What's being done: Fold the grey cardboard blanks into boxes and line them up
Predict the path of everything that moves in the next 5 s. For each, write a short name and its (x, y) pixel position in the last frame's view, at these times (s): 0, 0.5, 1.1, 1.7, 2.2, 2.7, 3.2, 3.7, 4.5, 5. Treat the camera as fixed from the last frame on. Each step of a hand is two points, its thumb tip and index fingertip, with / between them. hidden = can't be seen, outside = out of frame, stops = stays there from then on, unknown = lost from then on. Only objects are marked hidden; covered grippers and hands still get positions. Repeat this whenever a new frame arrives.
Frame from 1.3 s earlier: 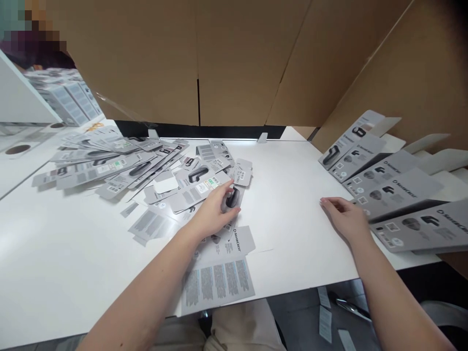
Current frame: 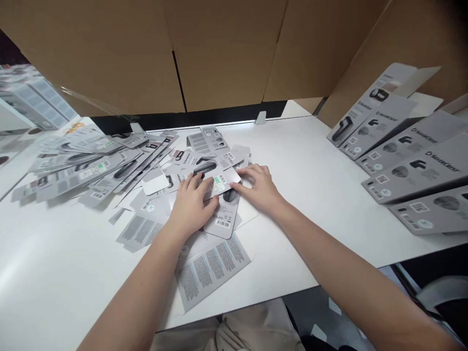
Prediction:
grey cardboard box blank with green label: (207, 186) (208, 183) (218, 172) (216, 177) (219, 177) (225, 134) (199, 178) (195, 178) (192, 182) (195, 183)
left hand: (215, 195)/(213, 179) (213, 195)/(216, 176) (206, 182)/(223, 176) (211, 183)/(213, 190) (217, 185)/(219, 190) (221, 183)/(210, 176) (231, 191)/(224, 193) (225, 188)/(218, 180) (215, 184)/(211, 184) (223, 188)/(223, 186)
right hand: (229, 184)/(233, 174) (231, 176)/(235, 169) (236, 176)/(248, 154) (234, 178)/(235, 174) (238, 175)/(236, 177) (254, 155)/(261, 166) (236, 180)/(245, 182) (231, 183)/(236, 182) (228, 184)/(230, 189) (231, 179)/(234, 182)

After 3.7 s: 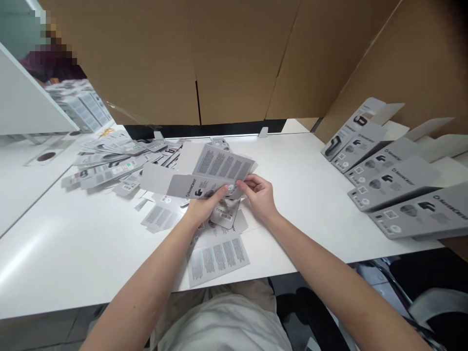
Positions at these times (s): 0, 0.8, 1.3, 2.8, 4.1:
left hand: (230, 185)/(225, 180) (222, 183)/(218, 185) (228, 186)/(228, 187) (231, 197)/(220, 178) (235, 199)/(227, 169)
right hand: (235, 181)/(239, 182) (233, 183)/(234, 188) (236, 179)/(238, 183) (232, 174)/(230, 177) (233, 181)/(229, 185)

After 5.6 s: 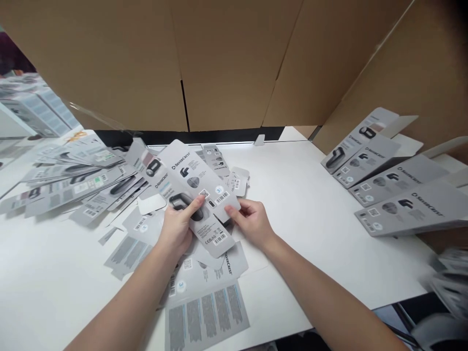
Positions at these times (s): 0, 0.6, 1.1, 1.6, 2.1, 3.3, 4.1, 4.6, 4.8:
grey cardboard box blank with green label: (190, 190) (205, 201) (208, 201) (205, 198) (200, 194) (212, 198) (192, 194) (199, 190) (204, 193)
left hand: (208, 194)/(198, 189) (204, 186)/(198, 186) (211, 192)/(201, 185) (211, 194)/(202, 188) (200, 188)/(203, 185) (214, 198)/(214, 196) (184, 182)/(194, 192) (197, 188)/(205, 194) (204, 193)/(212, 198)
right hand: (223, 206)/(229, 218) (229, 205)/(240, 219) (232, 203)/(232, 205) (232, 202)/(235, 198) (225, 219)/(225, 198) (236, 220)/(220, 211) (226, 229)/(224, 205) (224, 228)/(225, 199) (224, 225)/(224, 197)

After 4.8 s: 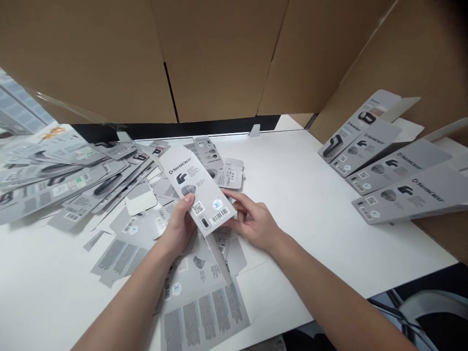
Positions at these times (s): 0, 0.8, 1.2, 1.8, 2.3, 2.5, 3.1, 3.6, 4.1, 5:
grey cardboard box blank with green label: (196, 189) (201, 191) (199, 192) (194, 188) (202, 194) (204, 195) (186, 184) (177, 180) (181, 184) (165, 185)
left hand: (195, 190)/(205, 194) (202, 193)/(209, 191) (204, 193)/(208, 191) (199, 184)/(206, 186) (207, 195)/(210, 190) (212, 196)/(212, 194) (190, 181)/(198, 182) (171, 172)/(186, 173) (150, 173)/(183, 171) (177, 182)/(175, 180)
right hand: (219, 222)/(219, 193) (227, 213)/(223, 191) (227, 214)/(223, 189) (217, 227)/(221, 192) (228, 215)/(230, 201) (229, 215)/(223, 215) (226, 230)/(228, 194) (235, 210)/(218, 218) (240, 206)/(229, 217) (234, 200)/(239, 212)

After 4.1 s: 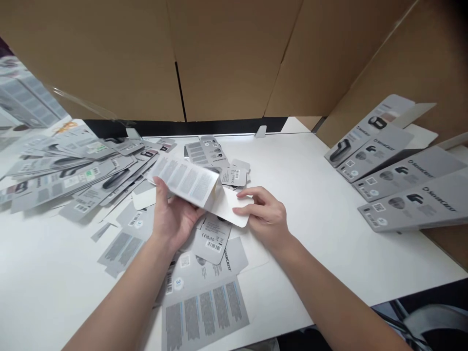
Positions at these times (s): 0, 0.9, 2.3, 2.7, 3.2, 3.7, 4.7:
grey cardboard box blank with green label: (186, 181) (171, 182) (188, 183) (182, 181) (182, 182) (180, 184) (195, 189)
left hand: (158, 169)/(189, 169) (183, 179)/(181, 177) (205, 188)/(199, 175) (192, 179)/(194, 180) (189, 179)/(195, 179) (181, 176)/(193, 176) (210, 192)/(208, 179)
right hand: (244, 206)/(233, 217) (238, 199)/(243, 212) (225, 212)/(235, 227) (228, 206)/(241, 226) (230, 203)/(249, 223) (219, 226)/(230, 216) (215, 228)/(230, 188)

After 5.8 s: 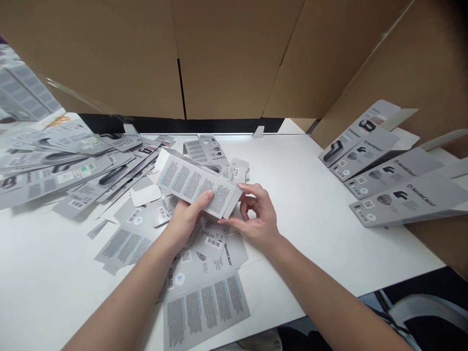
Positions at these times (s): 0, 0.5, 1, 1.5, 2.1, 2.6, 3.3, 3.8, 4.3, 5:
grey cardboard box blank with green label: (197, 185) (197, 184) (197, 185) (188, 180) (190, 181) (190, 181) (190, 181) (194, 182) (191, 182) (192, 178)
left hand: (214, 189)/(208, 176) (215, 190)/(211, 180) (216, 190)/(211, 181) (195, 175)/(204, 177) (204, 182)/(208, 180) (203, 181)/(209, 181) (193, 175)/(203, 177) (197, 178)/(207, 180) (189, 174)/(203, 177) (219, 214)/(215, 192)
right hand: (217, 221)/(234, 188) (217, 219)/(234, 186) (217, 220)/(234, 184) (224, 215)/(236, 185) (228, 207)/(231, 210) (227, 207)/(231, 208) (236, 205)/(232, 209) (235, 204)/(233, 213) (232, 208)/(231, 213) (247, 192)/(244, 191)

